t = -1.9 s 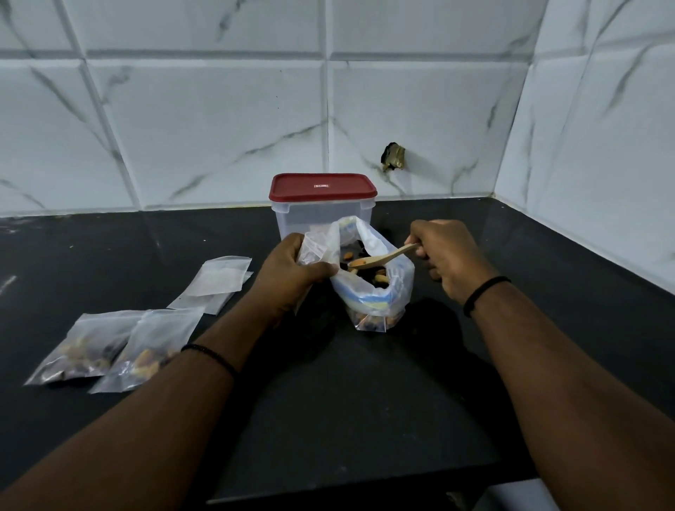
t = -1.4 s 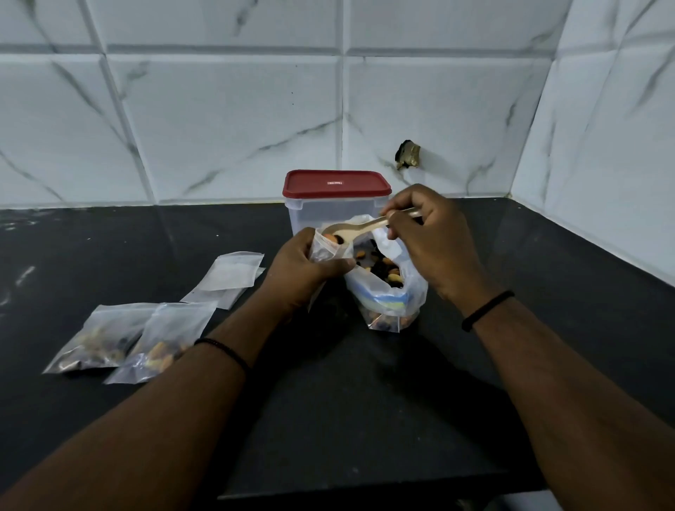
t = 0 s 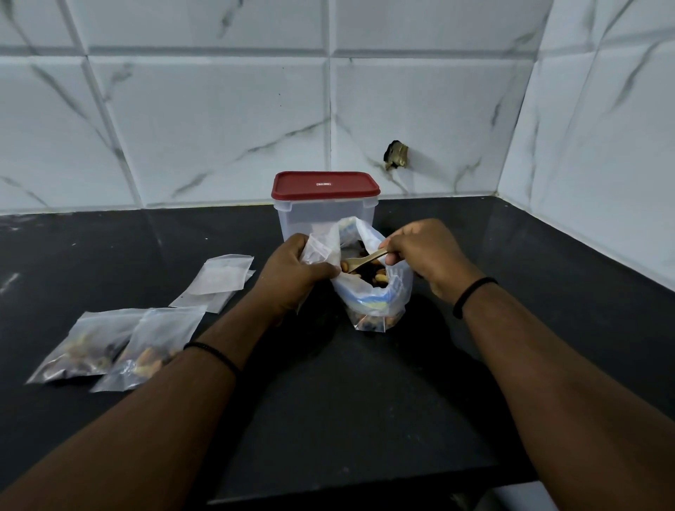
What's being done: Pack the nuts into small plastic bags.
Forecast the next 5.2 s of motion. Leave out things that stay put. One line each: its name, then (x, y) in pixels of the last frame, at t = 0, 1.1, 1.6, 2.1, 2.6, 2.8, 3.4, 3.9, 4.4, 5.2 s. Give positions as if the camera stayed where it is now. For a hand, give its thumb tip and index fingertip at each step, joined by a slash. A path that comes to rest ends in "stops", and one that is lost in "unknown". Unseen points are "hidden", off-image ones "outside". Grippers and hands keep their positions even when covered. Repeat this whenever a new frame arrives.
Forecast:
small wooden spoon: (371, 257) (341, 223) (372, 246) (379, 238) (371, 253) (372, 256) (383, 236) (342, 227) (391, 231) (374, 255)
right hand: (392, 245)/(383, 251) (365, 215)/(355, 211) (388, 227)/(381, 230) (390, 227)/(384, 232) (386, 238)/(375, 245) (390, 241)/(380, 247) (419, 223)/(406, 227) (352, 222)/(345, 216) (409, 209)/(404, 211) (399, 240)/(391, 243)

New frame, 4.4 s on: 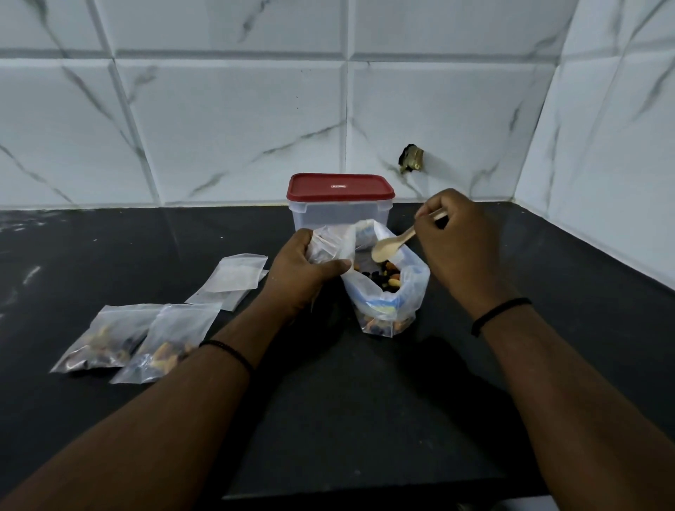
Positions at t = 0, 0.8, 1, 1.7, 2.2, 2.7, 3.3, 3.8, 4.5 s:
small wooden spoon: (406, 235) (388, 258) (397, 244) (389, 249) (385, 264) (386, 226) (397, 248) (361, 266) (433, 255)
large plastic bag of mixed nuts: (386, 284) (382, 283) (381, 282) (381, 283) (377, 283) (381, 284) (380, 283) (366, 282) (441, 281)
small clear zip bag: (326, 250) (322, 249) (323, 249) (322, 249) (320, 249) (326, 250) (317, 249) (303, 244) (326, 256)
left hand: (348, 261)/(332, 239) (339, 263)/(329, 238) (337, 264)/(330, 239) (339, 261)/(330, 237) (337, 260)/(326, 237) (346, 260)/(330, 236) (341, 256)/(320, 236) (332, 229)/(301, 227) (287, 201)/(328, 254)
right hand: (425, 213)/(420, 215) (414, 244)/(405, 247) (416, 236)/(405, 237) (401, 242)/(395, 244) (404, 255)/(397, 260) (419, 219)/(411, 220) (415, 230)/(407, 237) (335, 283)/(372, 280) (338, 232)/(350, 232)

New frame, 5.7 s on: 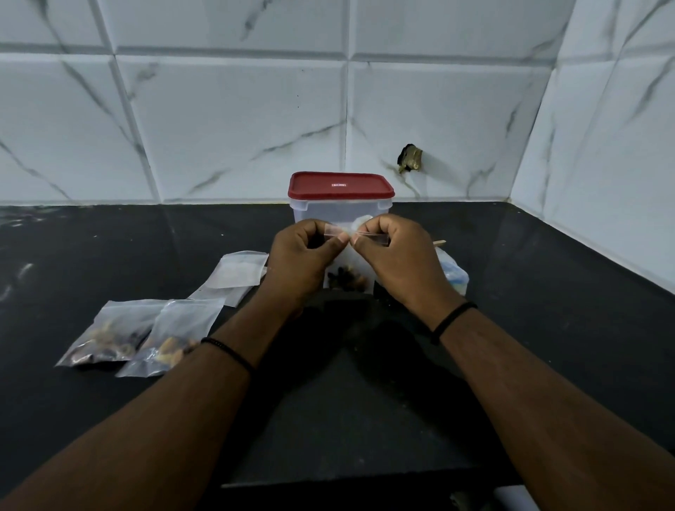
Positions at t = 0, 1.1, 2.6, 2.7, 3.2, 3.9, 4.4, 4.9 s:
small clear zip bag: (349, 262) (326, 268) (206, 331) stops
small clear zip bag: (237, 271) (237, 271) (268, 247) (291, 240) (326, 251) (327, 245) (332, 245) (336, 256)
left hand: (342, 235)/(344, 236) (304, 226)/(304, 242) (234, 204)/(268, 261) (278, 230)/(282, 246) (316, 247)/(319, 249) (320, 245)/(322, 251) (305, 247)/(302, 255) (349, 291)/(333, 215)
right hand: (355, 232)/(359, 237) (345, 242)/(350, 250) (295, 240)/(294, 239) (313, 261)/(310, 251) (352, 229)/(350, 241) (326, 251)/(329, 251) (359, 245)/(364, 257) (347, 248)/(347, 255)

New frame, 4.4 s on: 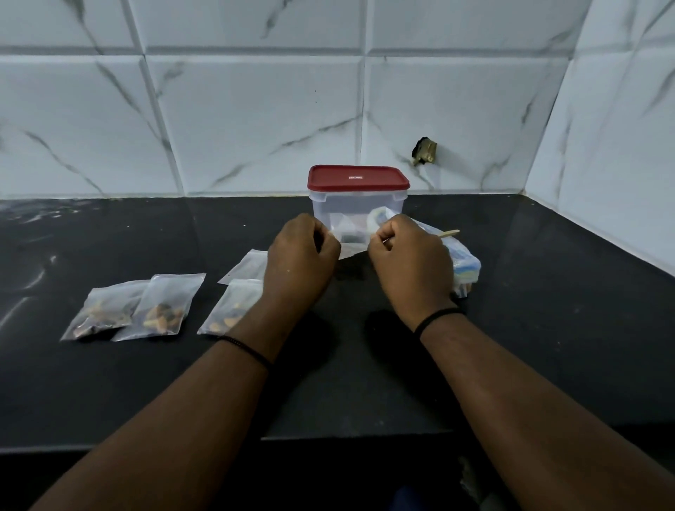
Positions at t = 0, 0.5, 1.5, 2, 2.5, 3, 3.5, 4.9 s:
small wooden spoon: (443, 235) (443, 235) (443, 235) (432, 241) (438, 237) (430, 242) (435, 225) (433, 227)
large plastic bag of mixed nuts: (449, 258) (449, 258) (449, 258) (449, 258) (447, 256) (434, 255) (427, 250) (427, 254)
small clear zip bag: (350, 234) (355, 244) (351, 245) (383, 258) (401, 260) (394, 259) (385, 249) (366, 244)
left hand: (326, 235)/(324, 242) (367, 276)/(353, 205) (371, 253)/(349, 236) (402, 273)/(389, 236) (421, 275)/(410, 238) (414, 276)/(400, 234) (404, 265)/(395, 228) (385, 256)/(368, 227)
right hand: (377, 233)/(381, 244) (366, 235)/(365, 242) (359, 220)/(350, 244) (434, 241)/(433, 236) (454, 235)/(447, 237) (452, 237)/(446, 244) (458, 223)/(449, 225) (456, 223)/(455, 230)

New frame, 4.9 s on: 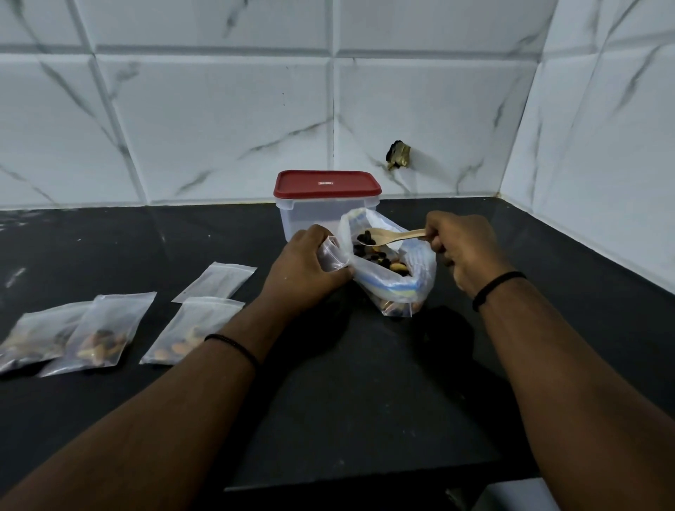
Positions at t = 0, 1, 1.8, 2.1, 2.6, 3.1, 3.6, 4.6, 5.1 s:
small wooden spoon: (403, 235) (402, 231) (390, 247) (393, 256) (402, 245) (363, 231) (423, 242) (390, 246) (390, 222)
large plastic bag of mixed nuts: (392, 268) (389, 268) (387, 266) (390, 270) (390, 270) (385, 273) (390, 271) (391, 269) (374, 272)
small clear zip bag: (333, 255) (336, 252) (336, 254) (335, 254) (330, 249) (323, 244) (337, 248) (348, 257) (324, 246)
left hand: (354, 267)/(336, 236) (358, 263)/(342, 237) (359, 265)/(344, 239) (359, 265)/(344, 239) (354, 260)/(337, 233) (349, 253)/(333, 230) (359, 260)/(345, 232) (372, 274)/(362, 250) (347, 265)/(340, 243)
right hand: (427, 230)/(426, 238) (417, 227)/(407, 222) (404, 238)/(399, 245) (408, 249)/(419, 259) (429, 237)/(423, 243) (374, 221)/(368, 227) (441, 209)/(446, 224) (401, 219)/(405, 232) (407, 216)/(397, 216)

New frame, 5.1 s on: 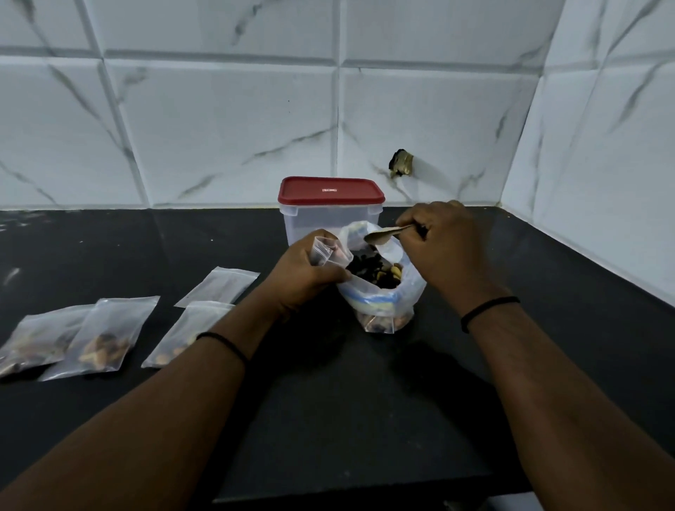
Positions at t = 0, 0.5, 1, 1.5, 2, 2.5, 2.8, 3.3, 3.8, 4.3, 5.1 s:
small wooden spoon: (394, 231) (385, 260) (398, 253) (358, 235) (387, 225) (380, 252) (386, 265) (395, 259) (362, 231) (386, 227) (392, 262)
small clear zip bag: (329, 253) (327, 254) (323, 250) stops
left hand: (351, 273)/(345, 251) (345, 272)/(342, 254) (344, 263)/(335, 242) (341, 261)/(327, 238) (340, 256)/(320, 235) (341, 265)/(326, 241) stops
right hand: (411, 225)/(401, 225) (403, 244)/(408, 265) (428, 243)/(419, 253) (395, 228)/(377, 235) (423, 231)/(409, 234) (398, 247)/(381, 248) (401, 243)/(407, 263) (427, 251)/(420, 260) (402, 229)/(383, 234) (418, 220)/(400, 221) (425, 250)/(411, 260)

